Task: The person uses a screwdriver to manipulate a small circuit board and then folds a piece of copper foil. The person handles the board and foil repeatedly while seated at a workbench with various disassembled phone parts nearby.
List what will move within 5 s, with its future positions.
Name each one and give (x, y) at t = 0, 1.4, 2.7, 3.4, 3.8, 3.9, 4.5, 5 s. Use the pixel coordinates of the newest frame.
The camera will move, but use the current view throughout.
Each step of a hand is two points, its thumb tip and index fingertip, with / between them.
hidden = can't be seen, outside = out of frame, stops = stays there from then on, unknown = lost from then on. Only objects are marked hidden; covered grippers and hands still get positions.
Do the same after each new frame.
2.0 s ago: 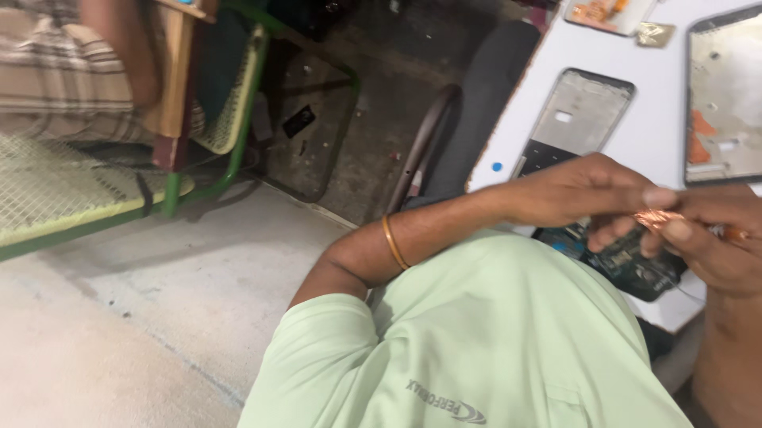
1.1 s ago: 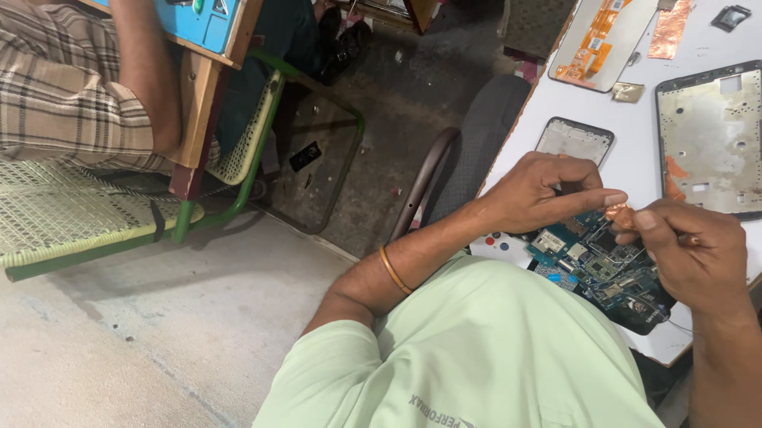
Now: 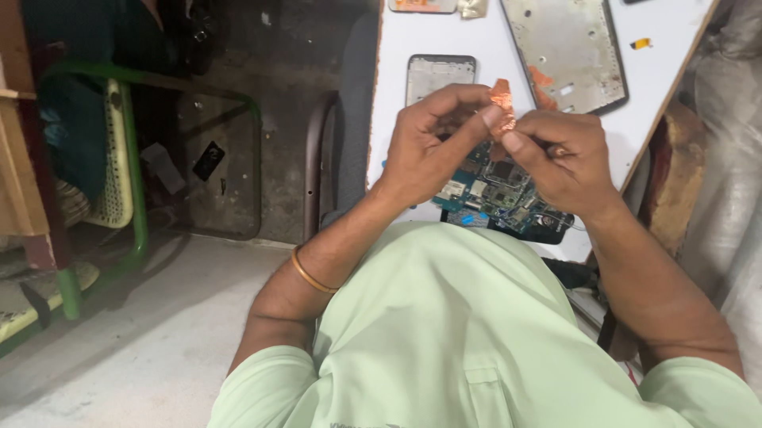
crinkled copper foil strip: (501, 108) (512, 133) (499, 134) (507, 113) (517, 103) (515, 103) (500, 104) (390, 78)
small orange-handled screwdriver: (556, 151) (553, 145) (537, 153) (555, 137) (563, 138) (558, 136) (547, 135) (588, 92)
left hand: (491, 118)/(501, 99) (498, 134)/(502, 128) (505, 121)/(463, 141) (507, 114)/(513, 115) (506, 108)/(512, 113) (506, 106)/(511, 108) (487, 87)/(493, 79) (367, 51)/(372, 42)
right hand: (506, 137)/(502, 144) (508, 143)/(515, 141) (498, 149)/(492, 160) (514, 129)/(513, 137) (517, 126)/(517, 130) (514, 126)/(514, 131) (503, 131)/(502, 143) (530, 112)/(577, 65)

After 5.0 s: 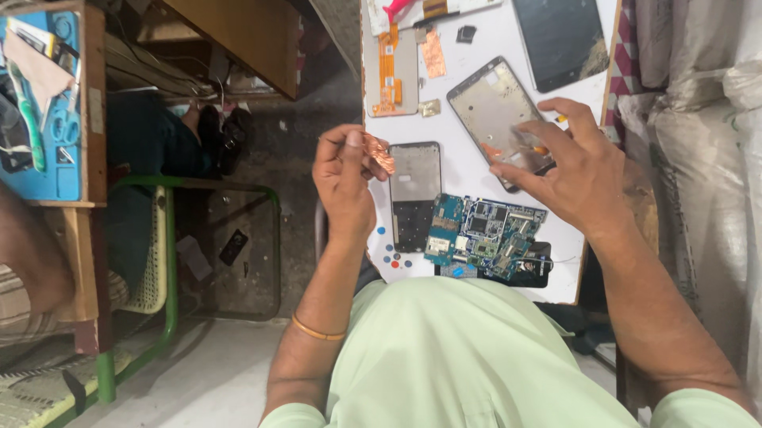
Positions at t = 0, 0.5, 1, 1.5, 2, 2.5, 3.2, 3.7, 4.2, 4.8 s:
crinkled copper foil strip: (377, 153) (383, 159) (411, 171) (473, 173) (479, 173) (481, 177) (485, 184) (473, 177) (463, 193) (467, 184)
small orange-handled screwdriver: (539, 150) (546, 154) (540, 165) (515, 200) (524, 196) (524, 202) (541, 176) (536, 170) (510, 190) (503, 200)
large silver metal device frame with black rim: (502, 121) (512, 132) (511, 136) (504, 130) stops
left hand: (357, 136)/(361, 129) (373, 153)/(363, 130) (399, 158)/(402, 141) (462, 177)/(468, 159) (474, 188)/(473, 196) (474, 191)/(467, 202) (481, 201)/(482, 188) (455, 178)/(457, 184) (465, 189)/(463, 186) (464, 186)/(464, 191)
right hand: (496, 169)/(526, 130) (506, 167)/(559, 158) (501, 169)/(544, 172) (473, 196)/(482, 188) (489, 195)/(489, 195) (484, 204)/(489, 202) (494, 179)/(494, 173) (494, 179)/(495, 176) (476, 202)/(472, 193) (469, 211)/(474, 205)

